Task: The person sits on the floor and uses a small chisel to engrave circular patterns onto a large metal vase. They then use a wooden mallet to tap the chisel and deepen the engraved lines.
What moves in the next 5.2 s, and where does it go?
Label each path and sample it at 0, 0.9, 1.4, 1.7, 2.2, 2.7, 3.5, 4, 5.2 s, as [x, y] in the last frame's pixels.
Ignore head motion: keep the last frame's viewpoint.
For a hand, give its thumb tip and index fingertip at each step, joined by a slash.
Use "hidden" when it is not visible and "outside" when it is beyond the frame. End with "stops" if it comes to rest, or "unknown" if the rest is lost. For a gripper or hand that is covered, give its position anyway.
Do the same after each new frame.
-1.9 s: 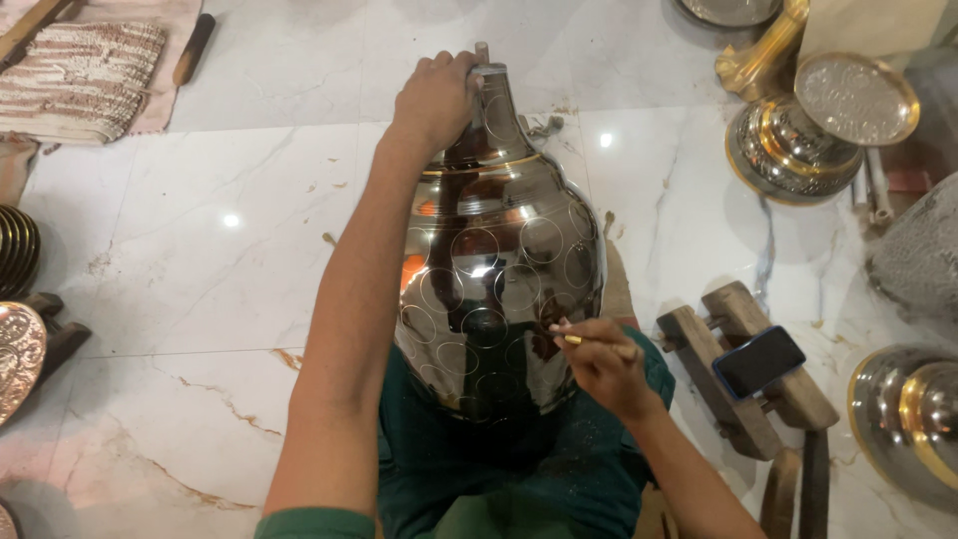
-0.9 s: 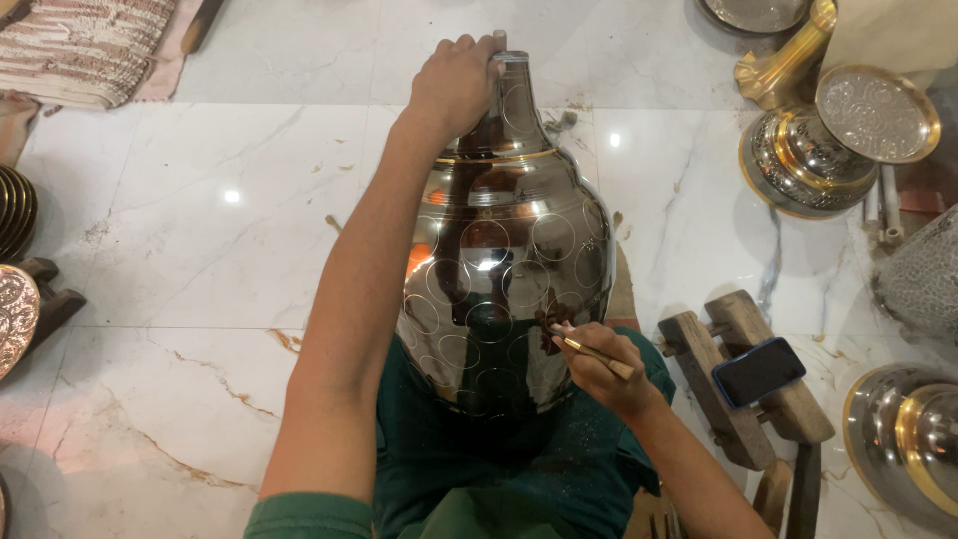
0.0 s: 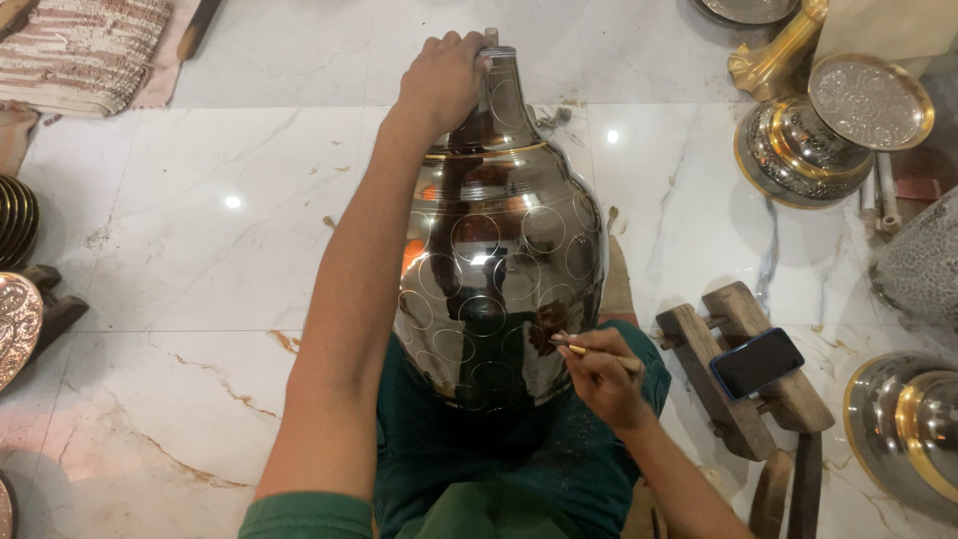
small metal chisel: [602, 356] [586, 368] [583, 376] [584, 377] [578, 387] [579, 392] [582, 392] [581, 390] [592, 404]
left hand: [484, 59]/[483, 43] [479, 58]/[475, 46] [478, 57]/[474, 43] [479, 57]/[474, 44] [479, 56]/[475, 42] [478, 56]/[473, 44] [479, 57]/[475, 43] [478, 57]/[475, 46] [491, 45]/[477, 64]
right hand: [562, 349]/[581, 359] [548, 355]/[571, 373] [544, 364]/[565, 382] [544, 365]/[564, 381] [539, 376]/[555, 384] [550, 391]/[554, 396] [563, 396]/[554, 379] [562, 396]/[552, 386] [581, 411]/[581, 375]

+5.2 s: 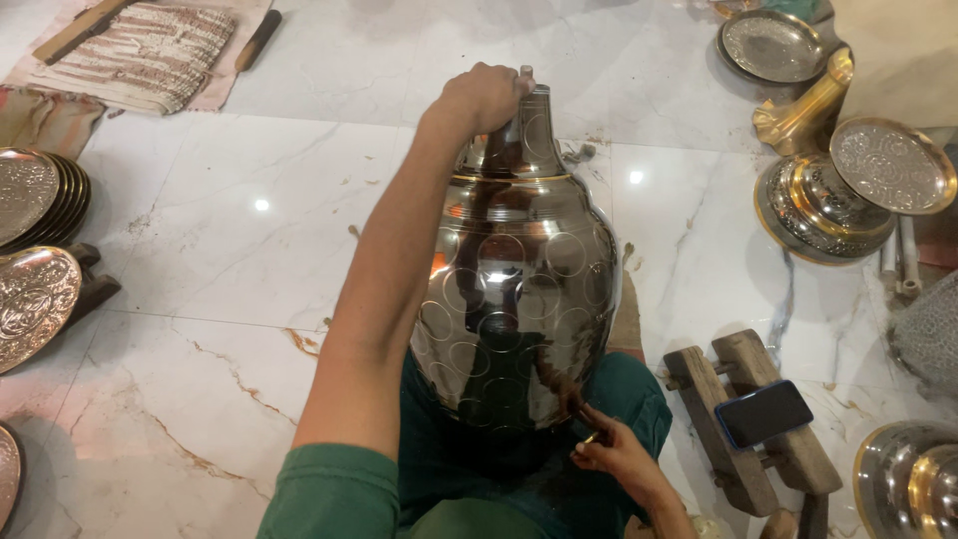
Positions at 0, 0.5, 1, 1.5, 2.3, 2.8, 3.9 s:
small metal chisel: [591, 437] [602, 391] [600, 317] [600, 325] [599, 332] [594, 344] [591, 367]
left hand: [523, 80]/[509, 96] [545, 85]/[524, 92] [527, 99]/[524, 72] [530, 100]/[523, 67] [529, 103]/[522, 69] stops
right hand: [578, 443]/[582, 406] [602, 398]/[598, 378] [564, 303]/[574, 308] [557, 311]/[575, 328] [556, 322]/[573, 342] [550, 336]/[570, 354] [556, 371]/[561, 372]

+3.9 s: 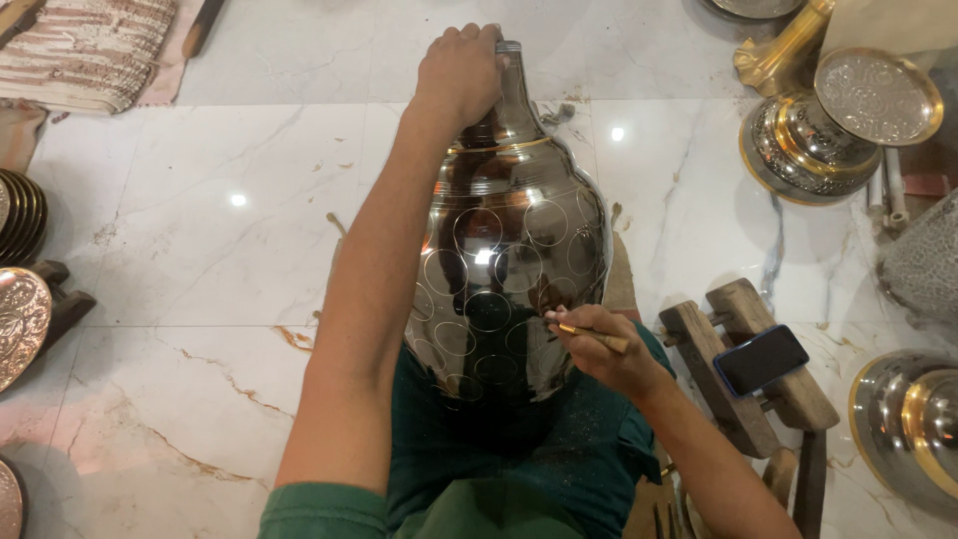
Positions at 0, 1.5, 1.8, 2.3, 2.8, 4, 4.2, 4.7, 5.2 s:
small metal chisel: [590, 335] [592, 369] [587, 368] [584, 373] [584, 373] [581, 374] [578, 392] stops
right hand: [556, 343]/[560, 344] [553, 357]/[570, 371] [549, 349]/[568, 367] [543, 355]/[564, 373] [545, 357]/[569, 378] [549, 377]/[565, 381] [551, 391]/[554, 393] [554, 398]/[551, 379] [555, 393]/[548, 377]

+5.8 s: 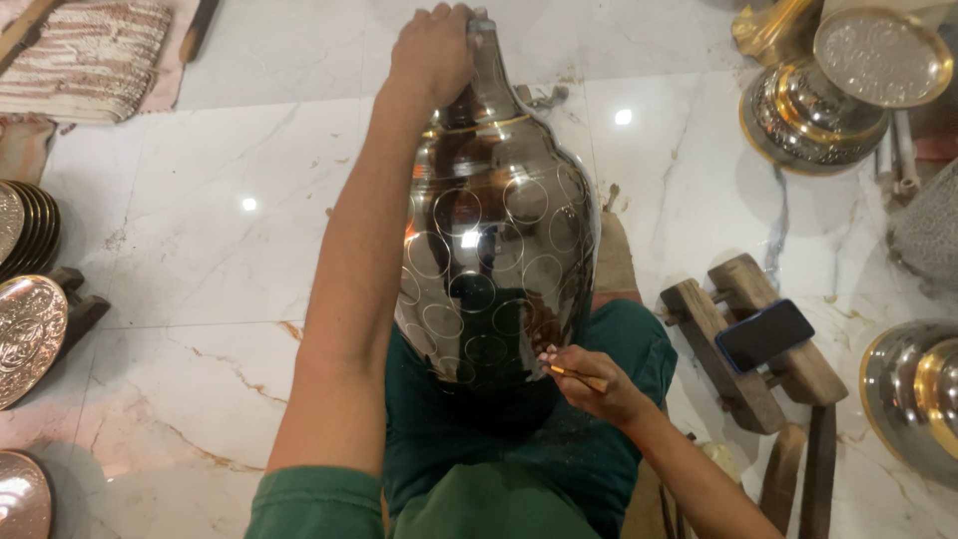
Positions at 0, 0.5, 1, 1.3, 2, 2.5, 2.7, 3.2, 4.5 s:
large shiny metal vase: [489, 232] [492, 237] [503, 241] [504, 245] [493, 234] stops
small metal chisel: [576, 377] [620, 355] [596, 400] [599, 395] [635, 374] [577, 343] [579, 344] [574, 350] [571, 358]
left hand: [475, 39]/[469, 20] [482, 38]/[475, 20] [476, 18]/[463, 38] [496, 26]/[482, 45] [479, 38]/[475, 15] [468, 43]/[471, 16] stops
right hand: [555, 373]/[549, 364] [588, 361]/[594, 343] [582, 414]/[590, 359] [595, 391]/[596, 346] [597, 370]/[607, 369] [542, 333]/[558, 342] [541, 332]/[558, 344] [539, 334]/[561, 352] [532, 353]/[541, 351]

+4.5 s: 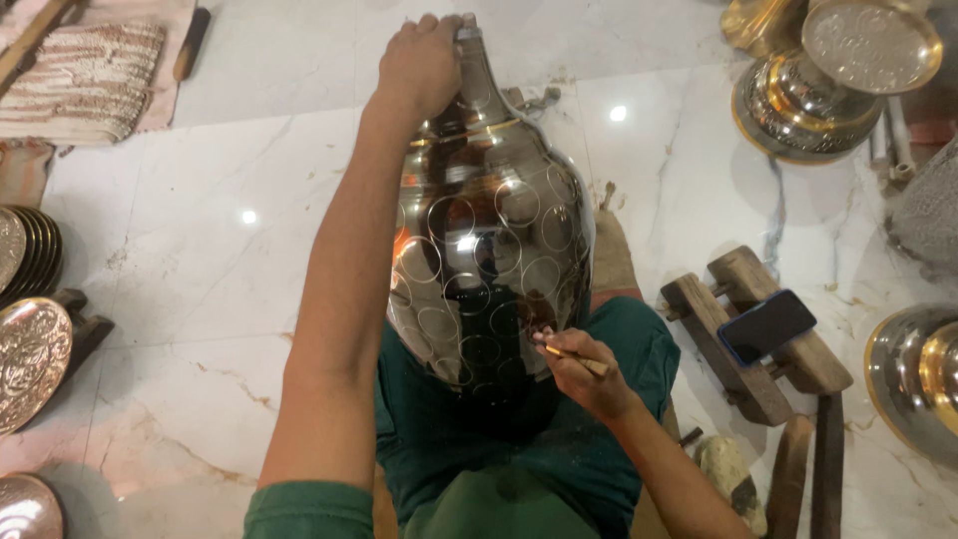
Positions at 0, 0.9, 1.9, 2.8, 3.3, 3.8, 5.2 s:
small metal chisel: [575, 358] [576, 368] [623, 351] hidden hidden [355, 419] [337, 347]
left hand: [454, 49]/[455, 22] [456, 50]/[456, 22] [447, 55]/[437, 10] [407, 365]/[377, 372] [506, 426]/[507, 406] [366, 409]/[372, 404] [358, 358]/[355, 345]
right hand: [536, 354]/[544, 352] [548, 368]/[546, 353] [585, 348]/[594, 351] [703, 370]/[711, 369] [494, 447]/[486, 400] [703, 326]/[727, 310] [666, 459]/[692, 438]

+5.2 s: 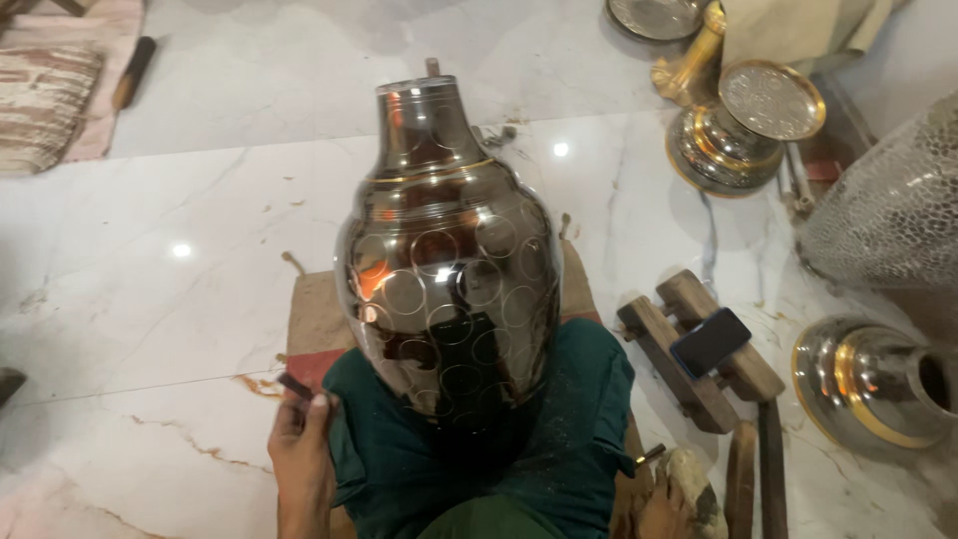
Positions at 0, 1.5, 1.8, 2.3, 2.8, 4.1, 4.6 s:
small metal chisel: [298, 388] [444, 228] [493, 226] [521, 242] [444, 247] [514, 205] [544, 266]
wooden mallet stick: [739, 481] [674, 356] [634, 301] [616, 128] [290, 9] [665, 248] [654, 313]
left hand: [321, 399]/[317, 385] [455, 240]/[445, 207] [496, 253]/[506, 216] [503, 269]/[534, 228] [467, 257]/[452, 236] [517, 246]/[535, 201] [519, 288]/[560, 265]
right hand: [633, 478]/[654, 455] [661, 401]/[683, 381] [658, 379]/[695, 322] [679, 265]/[734, 228] [607, 203]/[553, 126] [698, 352]/[742, 286] [725, 402]/[737, 335]

